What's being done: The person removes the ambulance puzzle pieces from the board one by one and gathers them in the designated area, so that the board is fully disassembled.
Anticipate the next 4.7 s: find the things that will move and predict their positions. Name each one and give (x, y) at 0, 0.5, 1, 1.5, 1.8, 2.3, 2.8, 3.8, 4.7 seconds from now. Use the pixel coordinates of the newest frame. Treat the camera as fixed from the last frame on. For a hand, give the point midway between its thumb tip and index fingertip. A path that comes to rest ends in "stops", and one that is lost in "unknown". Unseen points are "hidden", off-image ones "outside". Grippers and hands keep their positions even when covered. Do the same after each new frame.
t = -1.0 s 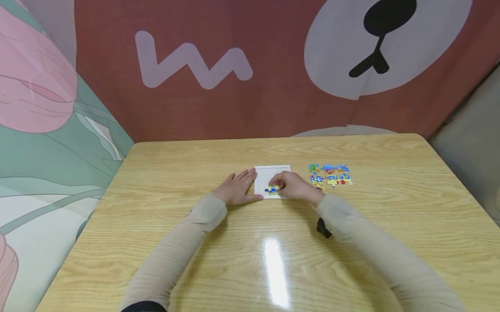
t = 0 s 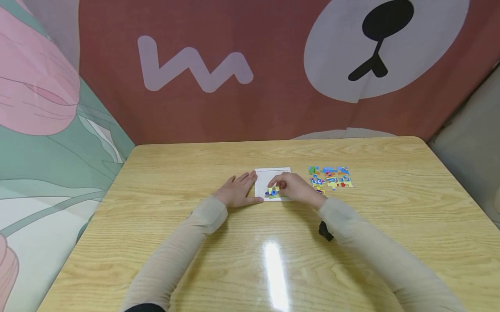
yellow puzzle piece with blue wheel and dark tab: (273, 192) (273, 192) (274, 190) (284, 184) (294, 184) (315, 181) (329, 184) (335, 192) (335, 193)
right hand: (276, 191) (277, 190) (278, 189) (289, 184) (299, 182) (320, 179) (336, 182) (344, 189) (343, 189)

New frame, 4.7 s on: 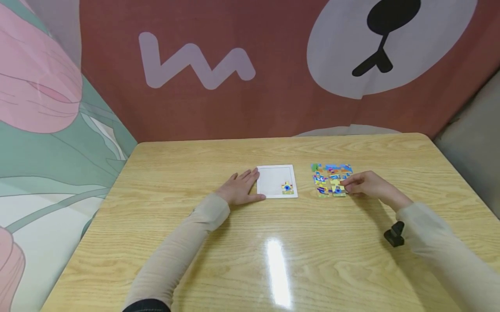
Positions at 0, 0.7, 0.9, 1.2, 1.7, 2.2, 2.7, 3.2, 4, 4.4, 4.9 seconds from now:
right hand: (346, 187) (346, 187) (344, 185) (330, 181) (304, 183) (291, 187) (288, 189) (287, 190) (288, 187) (290, 183) (299, 181)

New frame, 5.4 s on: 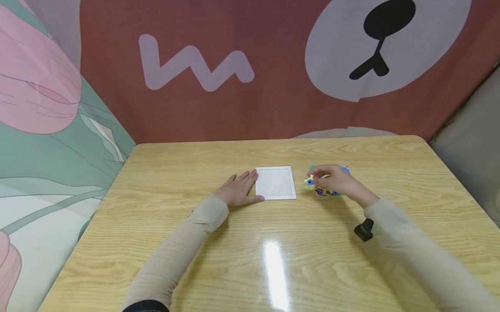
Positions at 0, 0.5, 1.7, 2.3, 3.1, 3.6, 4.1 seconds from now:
yellow corner puzzle piece with blue wheel: (309, 183) (328, 180) (354, 188) (352, 192) stops
right hand: (312, 179) (332, 176) (359, 183) (357, 186) stops

